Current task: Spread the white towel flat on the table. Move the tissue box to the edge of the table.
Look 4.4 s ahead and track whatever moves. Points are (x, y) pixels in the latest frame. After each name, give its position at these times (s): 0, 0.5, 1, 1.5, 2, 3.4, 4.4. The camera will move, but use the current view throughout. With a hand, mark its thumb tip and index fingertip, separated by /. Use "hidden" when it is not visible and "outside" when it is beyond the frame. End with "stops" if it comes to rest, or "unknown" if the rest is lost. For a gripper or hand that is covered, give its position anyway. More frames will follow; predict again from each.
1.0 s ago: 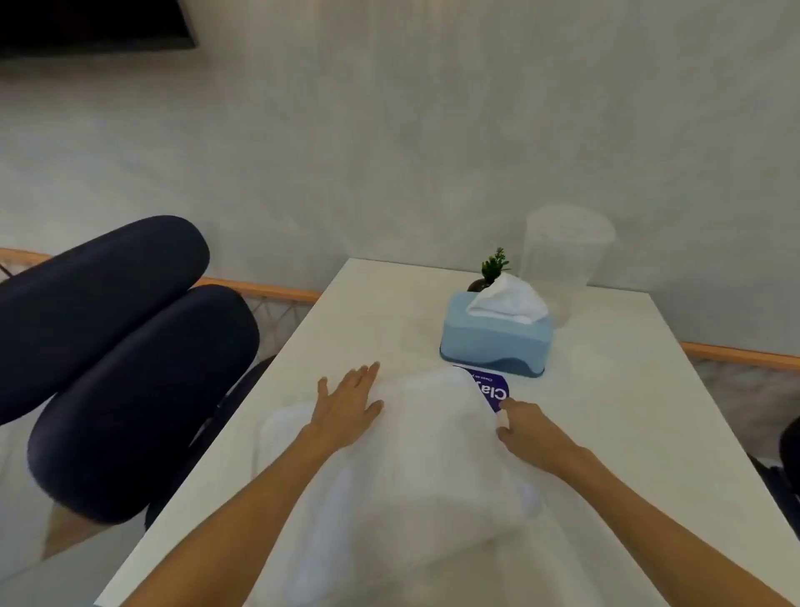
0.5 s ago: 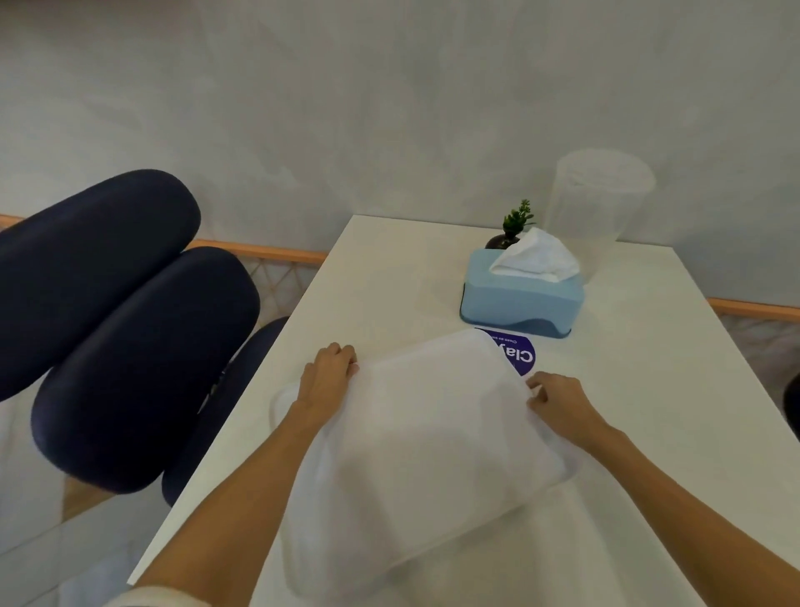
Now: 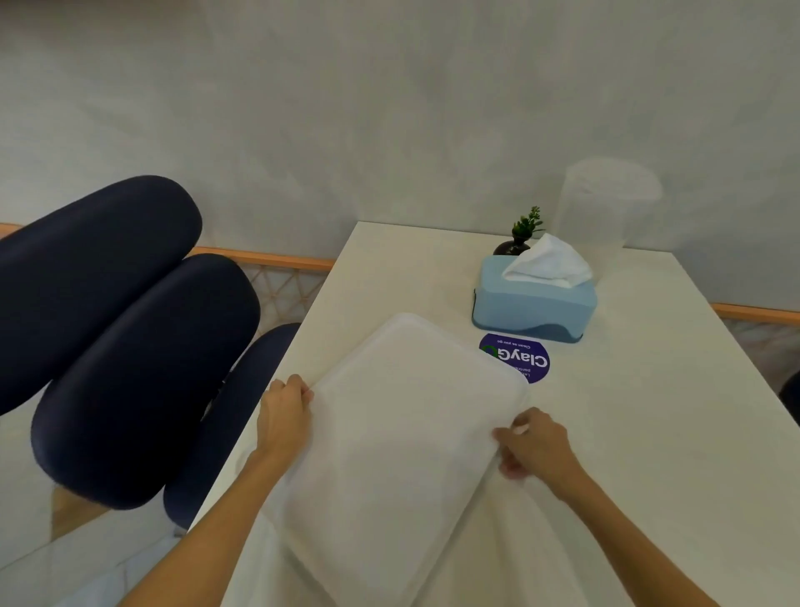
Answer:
white rectangular tray: (394, 451) (373, 397) (368, 383) stops
light blue tissue box: (535, 294) (535, 294) (535, 294) (535, 294) (535, 294) (488, 258) (395, 240)
left hand: (302, 391)/(301, 397) (284, 376)/(284, 381) (279, 371)/(278, 374) (279, 376)/(275, 379) (400, 311)/(398, 299) (446, 232)/(444, 242) (359, 217)/(362, 230)
right hand: (499, 434)/(512, 431) (459, 381)/(463, 368) (448, 373)/(452, 356) (449, 377)/(453, 353) (535, 327)/(533, 316) (533, 249)/(529, 245) (419, 227)/(427, 238)

